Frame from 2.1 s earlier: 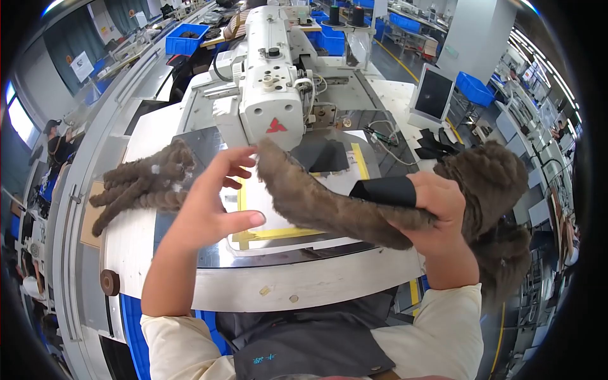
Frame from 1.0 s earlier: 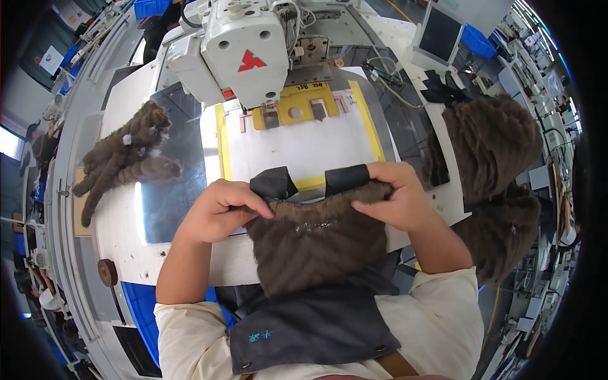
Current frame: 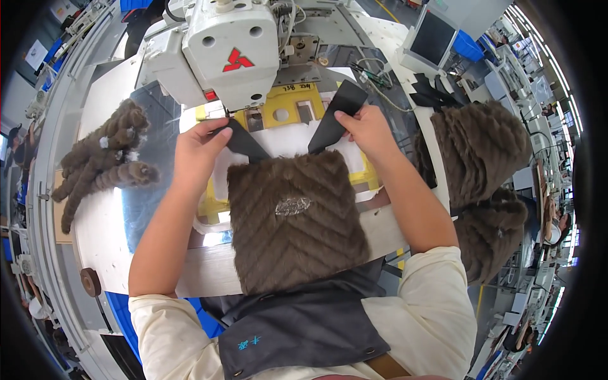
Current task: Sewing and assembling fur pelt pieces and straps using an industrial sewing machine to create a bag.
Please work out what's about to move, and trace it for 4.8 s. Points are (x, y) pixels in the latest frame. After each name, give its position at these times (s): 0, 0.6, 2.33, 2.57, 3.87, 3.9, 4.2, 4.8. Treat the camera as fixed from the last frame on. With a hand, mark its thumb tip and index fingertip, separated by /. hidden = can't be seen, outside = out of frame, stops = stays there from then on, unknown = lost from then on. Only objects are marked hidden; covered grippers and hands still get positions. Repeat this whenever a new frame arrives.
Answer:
brown fur bag panel with silver logo and black tabs: (296, 220) (296, 203) (319, 198) (317, 197) (308, 205) (307, 205) (305, 204) (307, 196)
left hand: (230, 134)/(229, 118) (223, 109)/(219, 98) (274, 187)/(276, 165) (273, 189)/(276, 167) (260, 193)/(263, 166) (259, 193)/(262, 165) (255, 192)/(256, 163) (250, 187)/(251, 156)
right hand: (336, 116)/(335, 119) (325, 94)/(336, 95) (345, 147)/(348, 131) (345, 148)/(343, 133) (339, 140)/(349, 137) (341, 142)/(350, 135) (349, 164)/(352, 142) (347, 145)/(345, 131)

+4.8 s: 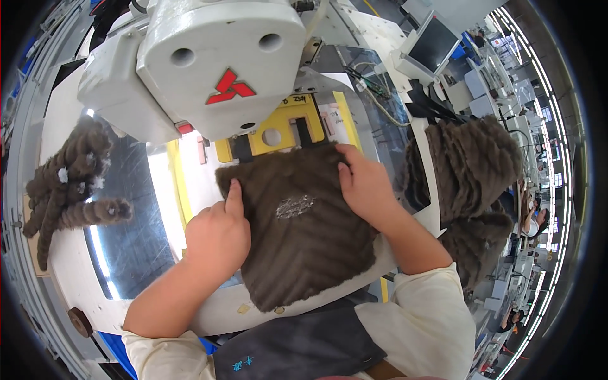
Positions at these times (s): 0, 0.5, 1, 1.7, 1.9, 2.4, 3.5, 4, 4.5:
brown fur bag panel with silver logo and black tabs: (300, 226) (290, 229) (291, 226) (289, 210) (286, 207) (284, 204) (281, 213) (284, 204) (280, 201)
left hand: (235, 218)/(233, 183) (226, 217)/(222, 177) (223, 216)/(222, 178) (218, 193)/(212, 161) (216, 187)/(211, 156) (212, 178)/(203, 149) (200, 183)/(199, 162) (208, 174)/(202, 147) (208, 172)/(199, 148)
right hand: (342, 165)/(340, 149) (336, 177)/(325, 154) (333, 173)/(328, 145) (331, 151)/(328, 137) (329, 146)/(326, 133) (332, 142)/(327, 121) (322, 146)/(317, 132) (328, 139)/(322, 134) (327, 139)/(322, 126)

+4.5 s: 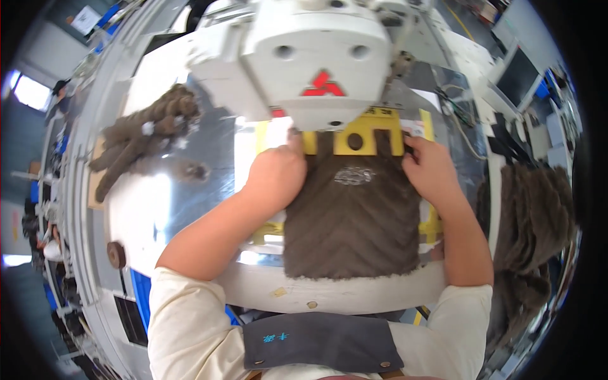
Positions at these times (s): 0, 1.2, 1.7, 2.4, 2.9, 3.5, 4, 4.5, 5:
brown fur bag panel with silver logo and black tabs: (351, 204) (355, 227) stops
twisted brown fur strap: (163, 167) (246, 196) (386, 178) (378, 181) (409, 197) (405, 197) (398, 175) (395, 175) (399, 179)
left hand: (292, 160)/(289, 135) (354, 202)/(353, 185) (297, 191)/(293, 171) (330, 212)/(325, 168) (340, 250)/(341, 221) (344, 252)/(356, 232) (320, 218)/(342, 195) (334, 210)/(343, 201) (327, 218)/(338, 210)
right hand: (409, 156)/(406, 142) (367, 217)/(376, 193) (450, 187)/(454, 169) (395, 196)/(400, 179) (343, 237)/(344, 216) (338, 244)/(339, 223) (352, 234)/(361, 214) (357, 227)/(360, 215) (362, 233)/(363, 221)

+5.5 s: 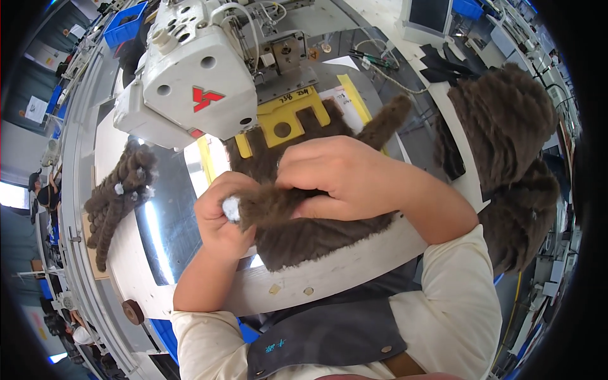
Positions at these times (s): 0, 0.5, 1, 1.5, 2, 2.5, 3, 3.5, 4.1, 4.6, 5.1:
twisted brown fur strap: (356, 147) (365, 163) (302, 192) (306, 195) (323, 169) (327, 172) (327, 171) (325, 174) (295, 173) (286, 169) (285, 170)
left hand: (257, 204)/(250, 190) (265, 224)/(243, 195) (281, 211)/(273, 192) (302, 208)/(303, 191) (266, 158)/(258, 146) (255, 187)/(265, 150) (252, 166)/(260, 145) (253, 165)/(260, 147) (258, 166)/(261, 155) (265, 168)/(261, 157) (262, 170)/(258, 160)
right hand: (296, 217)/(291, 194) (304, 206)/(310, 198) (296, 214)/(289, 194) (305, 208)/(299, 192) (268, 143)/(274, 137) (265, 140)/(270, 121) (264, 135)/(271, 124) (265, 126)/(270, 123) (292, 151)/(272, 141) (287, 157)/(273, 146) (286, 153)/(273, 142)

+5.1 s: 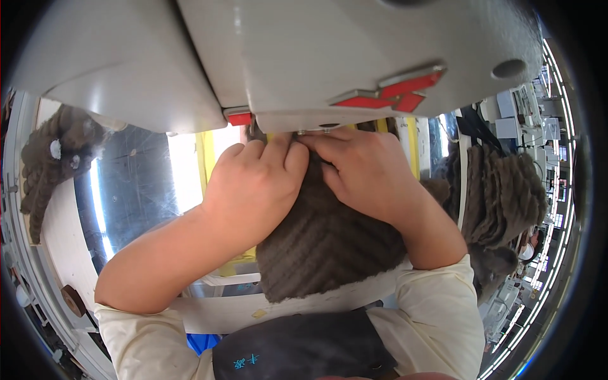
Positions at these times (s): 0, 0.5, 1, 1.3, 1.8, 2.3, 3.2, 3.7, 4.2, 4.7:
twisted brown fur strap: (318, 185) (329, 193) (334, 194) (338, 190) (360, 173) (353, 161) (311, 180) (300, 191) (279, 177) (281, 178)
left hand: (281, 171)/(283, 157) (298, 204)/(309, 162) (294, 209)/(308, 160) (297, 200)/(309, 157) (309, 187)/(310, 138) (298, 180)/(296, 131) (259, 168)/(268, 112) (255, 181)/(266, 123) (259, 191)/(275, 130) (263, 192)/(270, 130)
right hand: (327, 163)/(310, 140) (330, 161)/(311, 137) (333, 154)/(312, 136) (340, 146)/(318, 136) (339, 114)/(332, 96) (346, 109)/(334, 90) (324, 157)/(298, 139) (318, 171)/(300, 158) (310, 192)/(304, 172) (304, 202)/(287, 159)

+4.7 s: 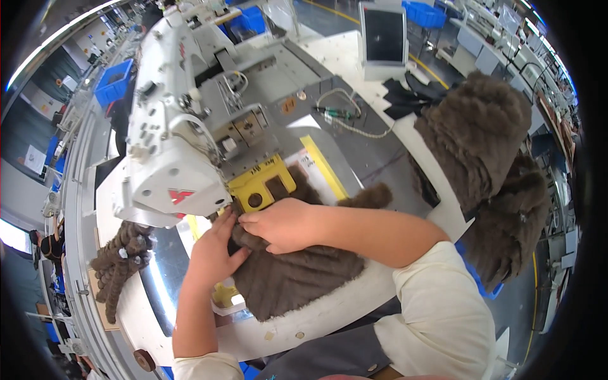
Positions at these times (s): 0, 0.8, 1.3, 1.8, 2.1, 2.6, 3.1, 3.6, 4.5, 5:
twisted brown fur strap: (252, 239) (291, 270) (176, 300) (210, 313) (214, 315) (224, 315) (230, 309) (231, 306) (204, 273) (205, 270)
left hand: (246, 251)/(233, 214) (270, 271)/(271, 239) (184, 333)/(166, 321) (235, 343)/(209, 348) (251, 363)/(230, 360) (271, 377)/(255, 375) outside (304, 378)/(295, 350) (267, 294)/(254, 279) (248, 286)/(245, 284)
right hand: (274, 249)/(251, 226) (348, 301)/(338, 272) (303, 321)/(292, 292) (217, 332)/(240, 338) (213, 332)/(229, 343) (225, 333)/(249, 344) (238, 337)/(261, 346) (288, 354)/(290, 350) (276, 288)/(271, 273) (253, 295)/(239, 278)

